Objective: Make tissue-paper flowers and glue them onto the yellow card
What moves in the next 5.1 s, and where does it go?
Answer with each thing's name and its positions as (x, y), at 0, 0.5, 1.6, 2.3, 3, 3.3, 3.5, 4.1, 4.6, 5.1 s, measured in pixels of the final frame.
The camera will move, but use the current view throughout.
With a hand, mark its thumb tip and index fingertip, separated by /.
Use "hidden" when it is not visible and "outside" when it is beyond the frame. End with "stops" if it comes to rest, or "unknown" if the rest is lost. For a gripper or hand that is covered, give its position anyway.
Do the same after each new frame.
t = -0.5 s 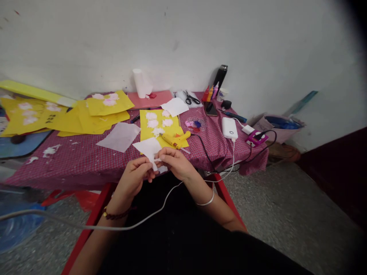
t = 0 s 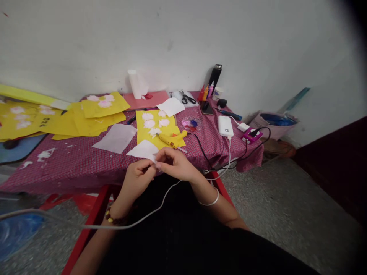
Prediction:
crinkled white tissue sheet: (145, 152) (146, 152) (150, 151) (150, 151) (151, 153) (152, 153) (151, 152) (149, 154) (155, 149) (154, 150)
left hand: (155, 166)/(155, 175) (155, 165)/(156, 174) (155, 165)/(157, 171) (155, 167)/(156, 172) (157, 167)/(154, 175) (156, 170)/(150, 179) (155, 171)/(150, 179) (154, 168)/(152, 176) (157, 162)/(151, 167) (154, 162)/(151, 163)
right hand: (155, 166)/(156, 161) (158, 172)/(156, 166) (162, 160)/(161, 165) (162, 159)/(161, 163) (155, 172)/(160, 172) (159, 168)/(160, 166) (159, 169)/(157, 169) (158, 160)/(160, 162) (156, 162)/(158, 164) (158, 160)/(158, 162)

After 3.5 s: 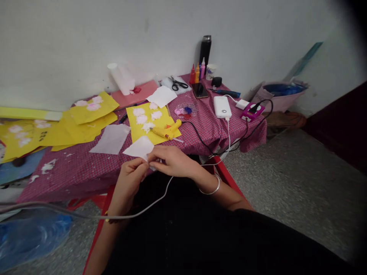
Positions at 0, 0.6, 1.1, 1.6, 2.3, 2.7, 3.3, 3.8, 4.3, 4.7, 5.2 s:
crinkled white tissue sheet: (141, 149) (140, 151) (145, 146) (145, 147) (143, 162) (145, 162) (147, 171) (140, 178) (138, 174) (144, 161) (143, 174)
left hand: (149, 167)/(145, 175) (147, 164)/(146, 173) (149, 158)/(144, 164) (146, 159)/(144, 159) (140, 149)/(135, 150) (139, 149)/(133, 149) (141, 149)/(135, 149) (137, 165)/(136, 139) (133, 165)/(127, 166) (144, 160)/(141, 152) (140, 161)/(141, 169)
right hand: (151, 164)/(150, 165) (150, 156)/(153, 157) (148, 158)/(151, 160) (151, 155)/(152, 157) (145, 155)/(134, 153) (143, 153)/(140, 158) (148, 160)/(147, 162) (145, 158)/(142, 158) (155, 170)/(153, 170) (155, 179)/(155, 175) (152, 169)/(152, 167)

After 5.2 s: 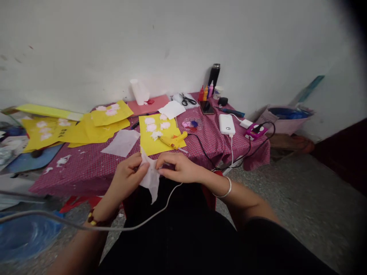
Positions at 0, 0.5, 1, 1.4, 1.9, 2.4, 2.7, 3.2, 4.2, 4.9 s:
crinkled white tissue sheet: (150, 176) (158, 170) (158, 173) (155, 168) (162, 172) (163, 174) (167, 176) (155, 169) (154, 173) (157, 173)
left hand: (149, 164)/(148, 172) (156, 166)/(153, 173) (157, 161)/(153, 170) (151, 165)/(148, 171) (157, 166)/(154, 168) (151, 158)/(151, 167) (157, 161)/(156, 170) (145, 157)/(151, 162) (155, 159)/(153, 159) (152, 163)/(147, 167)
right hand: (159, 172)/(158, 171) (157, 159)/(162, 161) (159, 164)/(163, 166) (156, 162)/(160, 159) (159, 157)/(167, 159) (158, 158)/(161, 158) (160, 156)/(163, 158) (159, 157)/(163, 158) (161, 164)/(166, 164) (163, 146)/(163, 144)

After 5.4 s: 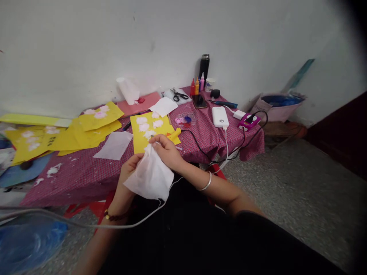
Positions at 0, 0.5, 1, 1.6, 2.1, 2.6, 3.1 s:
crinkled white tissue sheet: (150, 176) (142, 168) (147, 160) (142, 155) (154, 153) (105, 158) (63, 162)
left hand: (149, 163)/(146, 159) (142, 143)/(142, 155) unknown
right hand: (154, 144)/(151, 143) (141, 137)/(145, 150) (150, 127)/(150, 140) (151, 133)/(151, 136) (159, 143)/(159, 152) (141, 160)/(140, 160) (163, 144)/(162, 135)

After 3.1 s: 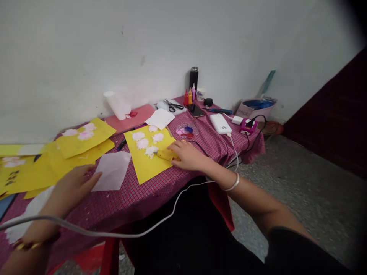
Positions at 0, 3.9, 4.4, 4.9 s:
smooth pale pink tissue sheet: (111, 171) (111, 164) (105, 186) (111, 193)
black-handled scissors: (173, 106) (160, 161) (160, 189) (162, 193)
left hand: (105, 170)/(101, 167) (91, 166)/(100, 159) (103, 193)/(100, 190) (104, 207)/(106, 200)
right hand: (173, 161)/(169, 150) (169, 172)/(160, 174) (159, 199)/(152, 198) (161, 202)/(156, 199)

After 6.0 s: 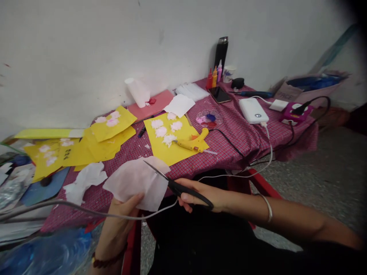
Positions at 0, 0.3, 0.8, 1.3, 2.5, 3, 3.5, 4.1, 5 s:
smooth pale pink tissue sheet: (138, 183) (139, 182) (140, 181) (141, 177) (141, 183) (142, 183) (110, 170) (109, 175) (112, 172)
black-handled scissors: (179, 188) (178, 186) (178, 187) (179, 193) (164, 181) (164, 174) (164, 167) (156, 180) (161, 178)
left hand: (148, 190)/(139, 173) (150, 190)/(135, 172) (122, 183)/(126, 174) (140, 179)/(141, 184) (143, 173)/(145, 175) (138, 177)/(141, 175) (107, 166)/(109, 158) (104, 172)/(104, 164) (111, 171)/(108, 160)
right hand: (181, 198)/(171, 192) (177, 197)/(170, 191) (176, 201)/(169, 190) (177, 212)/(170, 190) (162, 196)/(157, 184) (158, 183)/(160, 180) (168, 172)/(162, 171) (161, 196)/(149, 181) (162, 193)/(156, 180)

